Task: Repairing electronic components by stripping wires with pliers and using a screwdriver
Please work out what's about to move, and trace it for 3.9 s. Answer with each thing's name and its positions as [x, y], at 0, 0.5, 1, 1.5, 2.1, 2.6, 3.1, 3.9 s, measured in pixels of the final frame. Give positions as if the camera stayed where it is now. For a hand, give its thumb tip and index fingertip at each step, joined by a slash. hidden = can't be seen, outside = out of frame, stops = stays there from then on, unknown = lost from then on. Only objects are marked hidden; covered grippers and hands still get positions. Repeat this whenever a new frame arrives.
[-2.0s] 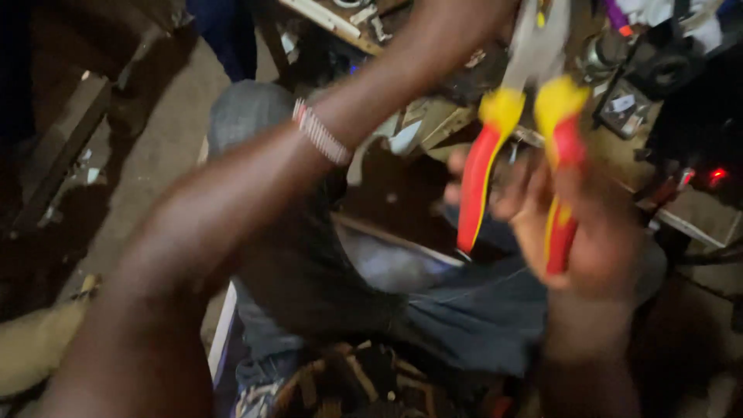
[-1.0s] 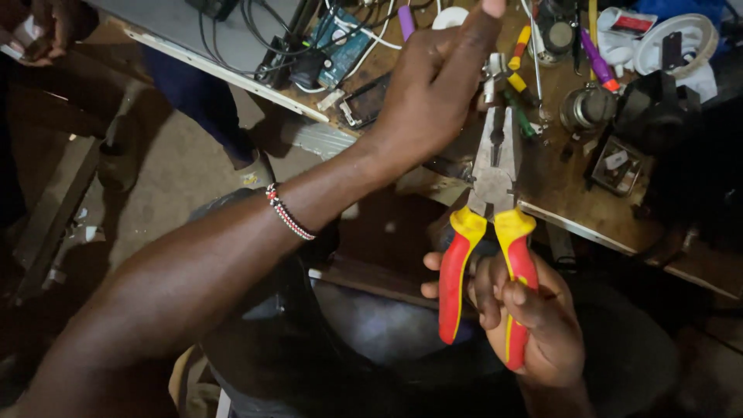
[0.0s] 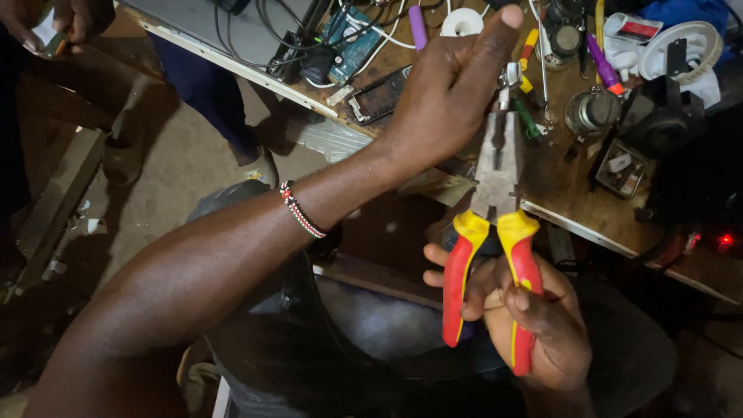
metal nail clipper: [510, 74] [509, 76] [509, 77] [511, 75] [512, 75] [515, 80] [514, 79] [520, 86]
left hand: [509, 23]/[465, 95] [504, 34]/[462, 106] [509, 32]/[462, 102] [511, 29]/[461, 102] [513, 23]/[461, 93] [518, 26]/[461, 98] [518, 30]/[473, 115] [526, 35]/[462, 100]
right hand: [515, 295]/[478, 300] [513, 293]/[480, 285] [519, 297]/[483, 291] [522, 296]/[491, 293] [522, 299]/[506, 308] [529, 302]/[507, 304] [517, 305]/[501, 312] [533, 304]/[498, 304]

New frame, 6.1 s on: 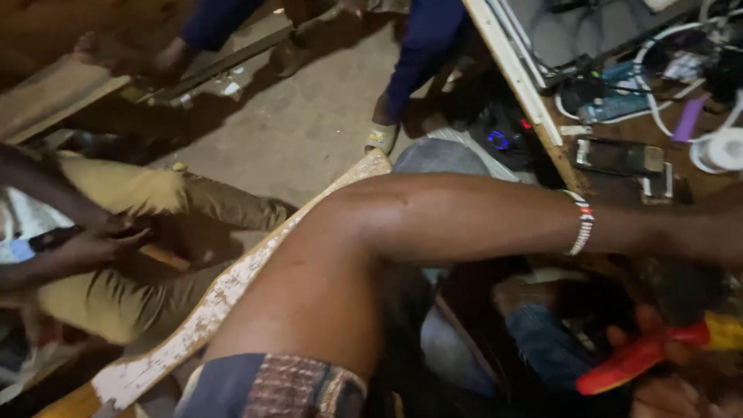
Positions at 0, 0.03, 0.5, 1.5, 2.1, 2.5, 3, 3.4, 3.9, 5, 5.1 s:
red and yellow pliers: [708, 333] [712, 337] outside outside outside outside outside outside outside outside outside
left hand: outside/[742, 236] outside outside outside outside outside outside outside outside outside outside
right hand: outside/[692, 378] outside/[692, 378] outside outside outside outside outside outside outside outside outside

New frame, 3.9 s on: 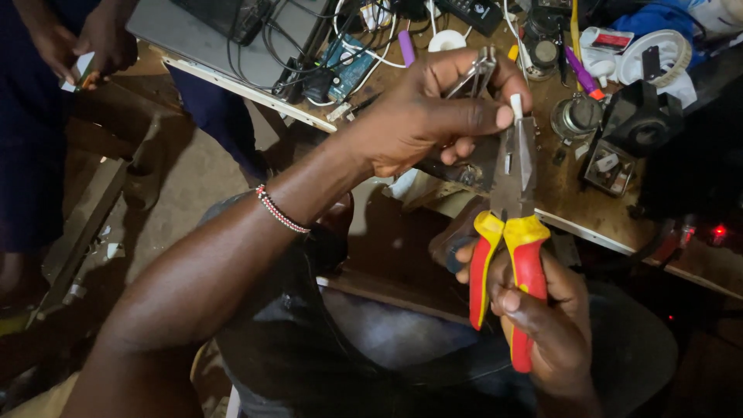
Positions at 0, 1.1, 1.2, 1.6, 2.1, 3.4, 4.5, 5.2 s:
red and yellow pliers: [509, 228] [521, 227] [523, 227] [519, 227] [510, 225] [590, 201] [624, 198] [635, 100]
metal nail clipper: [476, 75] [472, 77] [473, 77] [474, 80] [471, 72] [443, 61] [432, 46] [438, 58]
small white cable connector: [515, 106] [520, 105] [520, 108] [520, 109] [522, 100] [481, 80] hidden hidden
left hand: [513, 120]/[519, 107] [519, 110]/[521, 99] [519, 113]/[518, 101] [521, 116]/[521, 102] [516, 107]/[519, 96] [473, 78]/[491, 68] [456, 69]/[463, 66] [453, 70]/[444, 81]
right hand: [506, 297]/[494, 292] [513, 302]/[493, 290] [516, 302]/[495, 284] [516, 298]/[496, 289] [510, 297]/[489, 282] [592, 252]/[569, 265] [666, 246]/[615, 231] [631, 136]/[657, 126]

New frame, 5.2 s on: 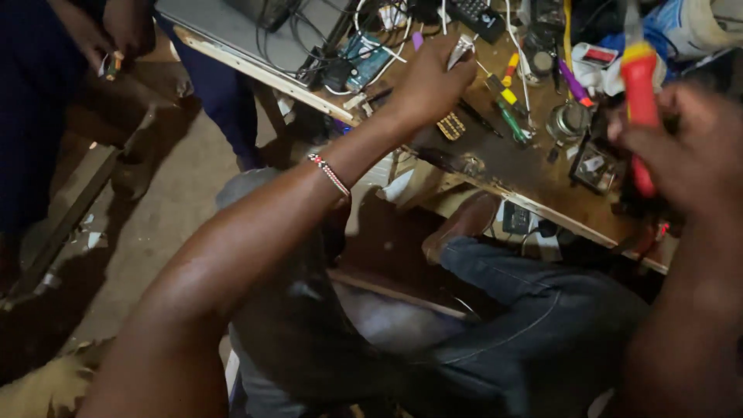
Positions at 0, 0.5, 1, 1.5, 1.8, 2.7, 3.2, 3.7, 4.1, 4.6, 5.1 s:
red and yellow pliers: [639, 75] [589, 63] [576, 60] [586, 63] [604, 75] stops
metal nail clipper: [460, 51] [456, 39] [455, 48] [455, 44] [454, 44] [465, 68] [473, 76] [478, 91] [478, 93] [480, 93] [495, 98]
small white cable connector: hidden hidden hidden hidden hidden [480, 93] [487, 97] [490, 111] [493, 112] [492, 115] hidden
black tweezers: [479, 118] [479, 118] [479, 118] [479, 118] [479, 118] [500, 85] [515, 61] [517, 94] [511, 97] [508, 102] hidden
left hand: [473, 62]/[464, 71] [468, 56]/[469, 29] [471, 69]/[468, 39] [473, 63]/[473, 47] [470, 63]/[477, 25] [485, 93]/[485, 87] [489, 98]/[497, 90] [496, 108]/[498, 100] [500, 110]/[497, 104] [493, 114]/[502, 103] [491, 119]/[501, 111]
right hand: [622, 129]/[644, 121] [582, 100]/[599, 101] [575, 98]/[591, 82] [546, 106]/[554, 89] [559, 92]/[565, 93] [470, 109]/[472, 112] [534, 84]/[527, 78] [532, 109]/[533, 91] [515, 118]/[528, 113] [506, 124]/[521, 113] [502, 118]/[516, 105]

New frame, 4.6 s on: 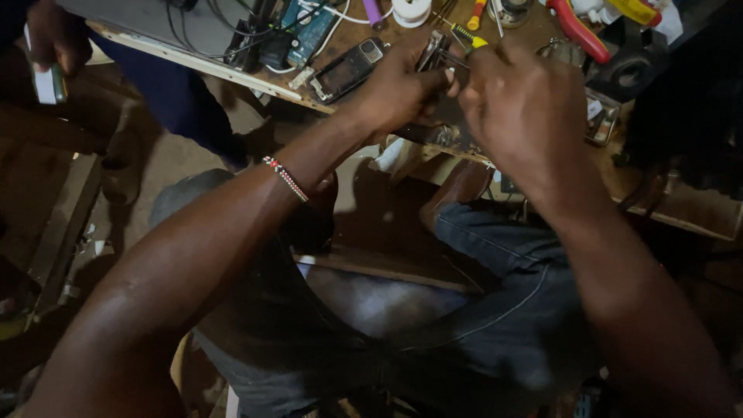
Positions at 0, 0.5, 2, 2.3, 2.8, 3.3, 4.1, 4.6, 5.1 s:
metal nail clipper: [432, 51] [459, 50] [479, 31] hidden hidden hidden hidden hidden hidden
small white cable connector: [449, 77] hidden hidden hidden hidden hidden [436, 10] [439, 22] [437, 25]
black tweezers: [459, 62] hidden [508, 52] hidden hidden hidden [473, 40] [483, 49] [479, 54]
left hand: [451, 75]/[459, 60] [456, 77]/[468, 65] [494, 47]/[494, 38] [527, 21]/[531, 50] outside/[592, 23] outside/[538, 4] [426, 8]/[438, 1] [429, 21]/[439, 8] [429, 20]/[439, 7]
right hand: [465, 87]/[480, 71] [468, 75]/[484, 57] [492, 62]/[504, 57] [555, 33]/[559, 24] outside [570, 1]/outside [501, 77]/[503, 62] [503, 84]/[513, 59] [501, 85]/[510, 64]

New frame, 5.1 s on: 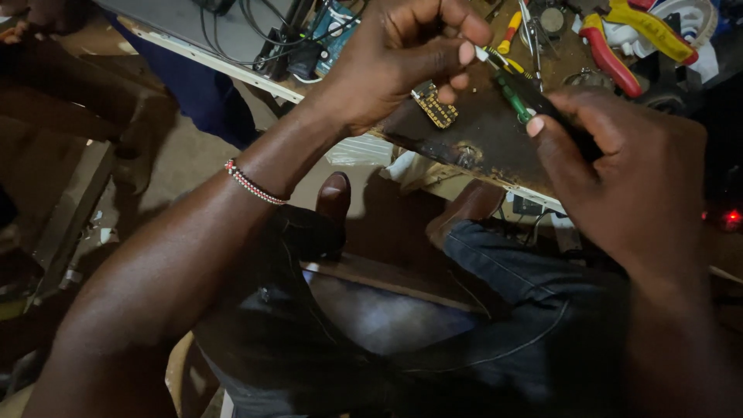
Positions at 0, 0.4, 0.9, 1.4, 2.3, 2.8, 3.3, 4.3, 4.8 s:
small white cable connector: [481, 55] [483, 61] [485, 45] [519, 107] [520, 117] [511, 118] [508, 126] stops
black tweezers: [534, 98] [531, 100] [532, 96] [550, 113] [548, 110] [549, 104] [546, 105] [553, 101] [547, 99]
left hand: [473, 50]/[483, 37] [477, 61]/[485, 31] [476, 45]/[477, 22] [510, 101]/[510, 83] [515, 109]/[515, 96] [509, 107]/[512, 97] [510, 113]/[515, 110] [507, 111]/[512, 107] [507, 115]/[510, 113]
right hand: [540, 120]/[550, 99] [533, 120]/[546, 102] [536, 120]/[545, 104] [525, 112]/[536, 95] [518, 123]/[537, 110] [522, 122]/[530, 109] [525, 126]/[525, 113] [527, 119]/[531, 100] [527, 118]/[525, 109]

